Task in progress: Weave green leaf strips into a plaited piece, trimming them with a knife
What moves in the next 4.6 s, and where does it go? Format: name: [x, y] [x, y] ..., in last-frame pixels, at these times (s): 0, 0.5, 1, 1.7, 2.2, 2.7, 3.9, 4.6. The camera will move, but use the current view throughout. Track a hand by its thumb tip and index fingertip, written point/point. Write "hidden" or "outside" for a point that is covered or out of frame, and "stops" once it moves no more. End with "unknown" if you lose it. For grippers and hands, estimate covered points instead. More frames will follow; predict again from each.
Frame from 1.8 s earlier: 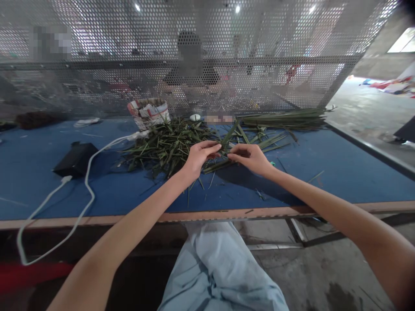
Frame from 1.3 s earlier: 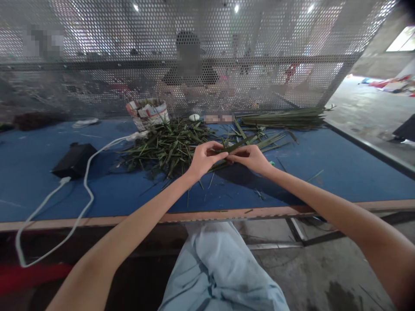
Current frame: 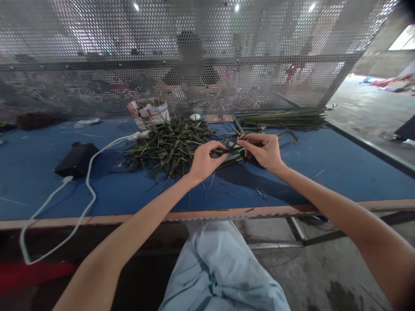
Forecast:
left hand: [228, 153]/[228, 153] [233, 157]/[231, 156] [230, 154]/[228, 158] [226, 150]/[225, 151] [227, 150]/[226, 150] [221, 141]/[219, 136] [228, 151]/[227, 152] [227, 151]/[227, 153]
right hand: [239, 141]/[238, 143] [234, 145]/[236, 147] [243, 135]/[231, 149] [232, 150]/[228, 146] [231, 152]/[229, 152] [234, 148]/[232, 147] [232, 152]/[230, 153] [231, 155]/[229, 155]

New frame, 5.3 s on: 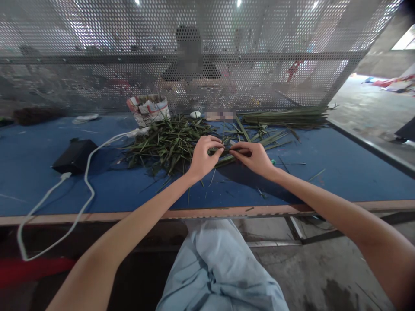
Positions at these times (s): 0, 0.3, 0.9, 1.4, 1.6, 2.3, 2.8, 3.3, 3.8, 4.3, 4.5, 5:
plaited green leaf piece: [227, 149] [227, 149] [227, 148] [228, 148] [228, 148] [227, 146] [223, 145] [229, 140] [230, 145] [231, 151] stops
left hand: [223, 148]/[226, 151] [223, 148]/[226, 151] [224, 147]/[225, 150] [224, 147]/[225, 151] [224, 146]/[223, 149] [232, 146]/[231, 156] [224, 142]/[225, 148] [229, 145]/[224, 156] [229, 149]/[226, 158] [230, 153]/[226, 161] [229, 154]/[226, 162] [231, 155]/[232, 158]
right hand: [231, 152]/[229, 152] [231, 152]/[229, 152] [233, 150]/[231, 150] [232, 151]/[230, 152] [233, 150]/[231, 150] [232, 154]/[228, 145] [230, 158]/[222, 143] [238, 140]/[238, 140] [236, 144]/[233, 144] [233, 149]/[231, 148] stops

